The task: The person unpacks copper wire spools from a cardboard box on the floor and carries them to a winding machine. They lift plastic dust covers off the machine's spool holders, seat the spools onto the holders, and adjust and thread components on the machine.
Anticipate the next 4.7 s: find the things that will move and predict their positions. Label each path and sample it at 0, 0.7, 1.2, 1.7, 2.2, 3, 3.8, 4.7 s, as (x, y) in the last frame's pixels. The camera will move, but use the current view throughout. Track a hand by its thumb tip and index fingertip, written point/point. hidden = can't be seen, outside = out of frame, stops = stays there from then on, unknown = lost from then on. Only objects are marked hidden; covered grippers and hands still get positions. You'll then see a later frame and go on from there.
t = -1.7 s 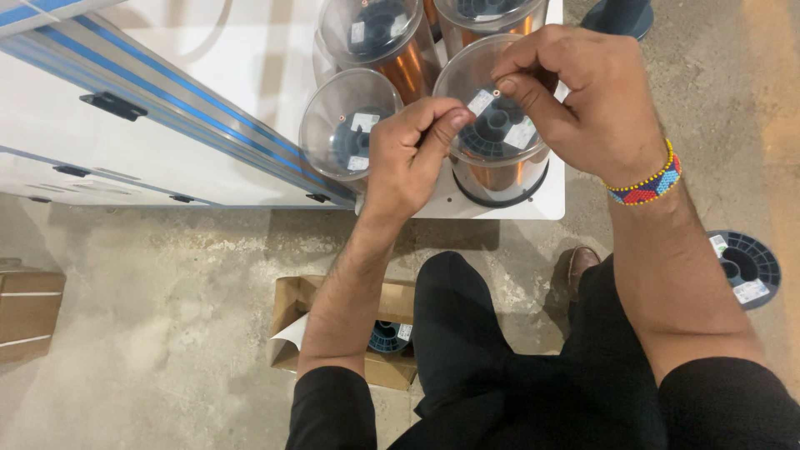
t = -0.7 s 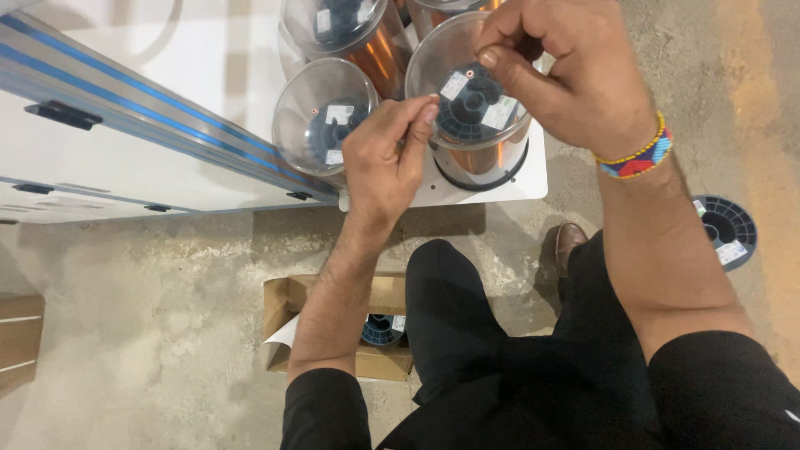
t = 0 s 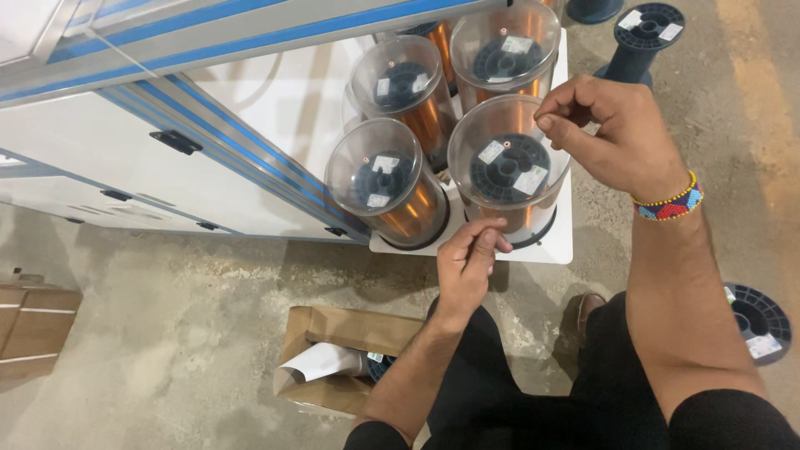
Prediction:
left hand: (491, 234)/(501, 223) (476, 257)/(457, 225) (479, 257)/(466, 239) unknown
right hand: (543, 121)/(544, 116) (550, 118)/(545, 121) (570, 244)/(567, 238) (592, 177)/(580, 165) unknown

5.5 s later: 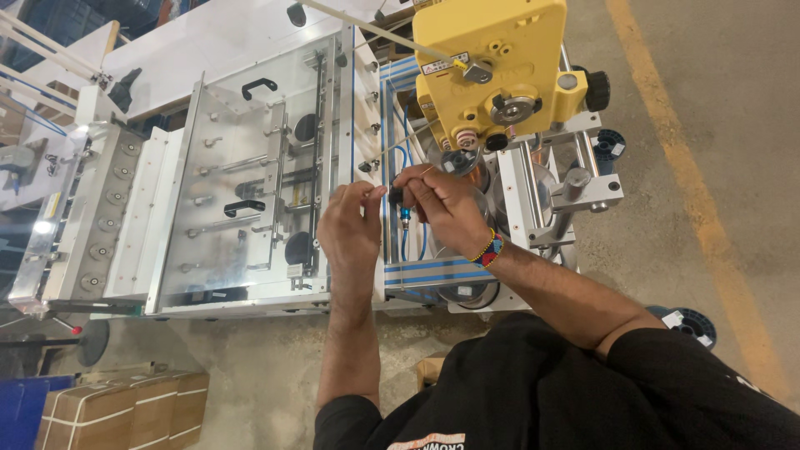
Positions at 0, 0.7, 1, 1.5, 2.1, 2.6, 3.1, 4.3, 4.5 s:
left hand: (382, 183)/(372, 190) (434, 162)/(421, 170) (429, 164)/(416, 175) (419, 161)/(405, 177) (415, 157)/(405, 178) (392, 161)/(386, 182) (367, 170)/(363, 189) (322, 190)/(321, 214) (319, 192)/(320, 215)
right hand: (413, 184)/(400, 185) (504, 317)/(486, 308) (653, 52)/(616, 28) (580, 85)/(522, 65) (578, 81)/(512, 72) (576, 82)/(516, 76) (576, 83)/(511, 70) (578, 88)/(516, 81) (580, 88)/(517, 81)

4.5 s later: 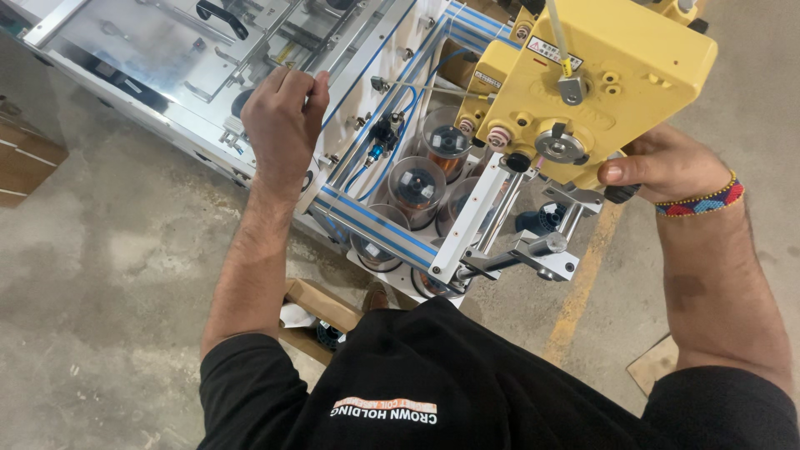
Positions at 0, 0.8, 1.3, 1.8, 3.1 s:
left hand: (326, 73)/(310, 95) (294, 65)/(279, 87) (277, 65)/(263, 86) (253, 66)/(241, 83) (161, 74)/(158, 84)

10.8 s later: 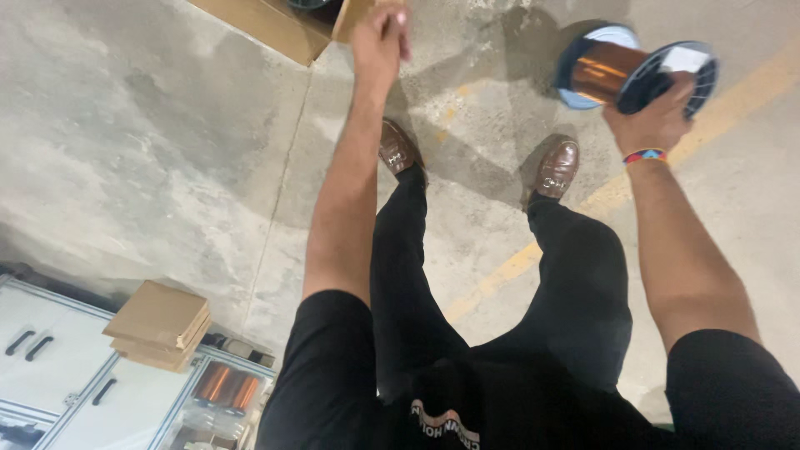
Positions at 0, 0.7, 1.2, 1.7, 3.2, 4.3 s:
copper wire spool with dark blue flanges: (631, 77) (579, 235) (707, 208) (699, 100) (621, 93) (287, 286)
right hand: (604, 107)/(679, 66) (703, 281)/(740, 188) (733, 243)/outside (704, 159)/(697, 164) (624, 133)/(693, 103) (339, 345)/(337, 261)

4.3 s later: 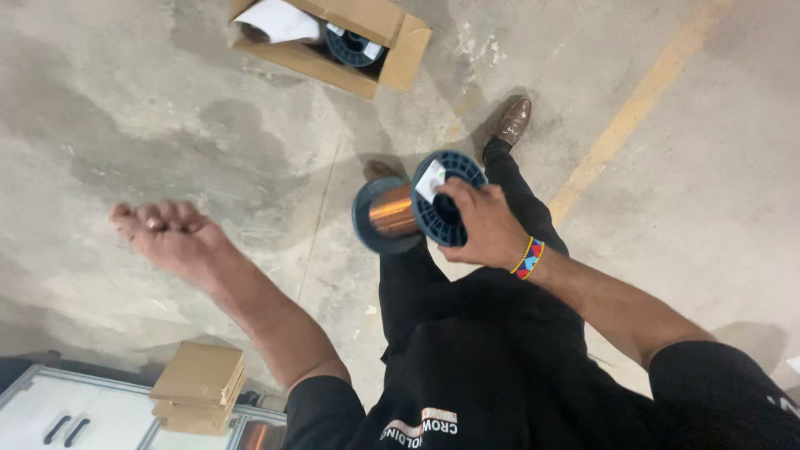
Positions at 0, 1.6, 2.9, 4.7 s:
left hand: (114, 220)/(121, 209) outside unknown

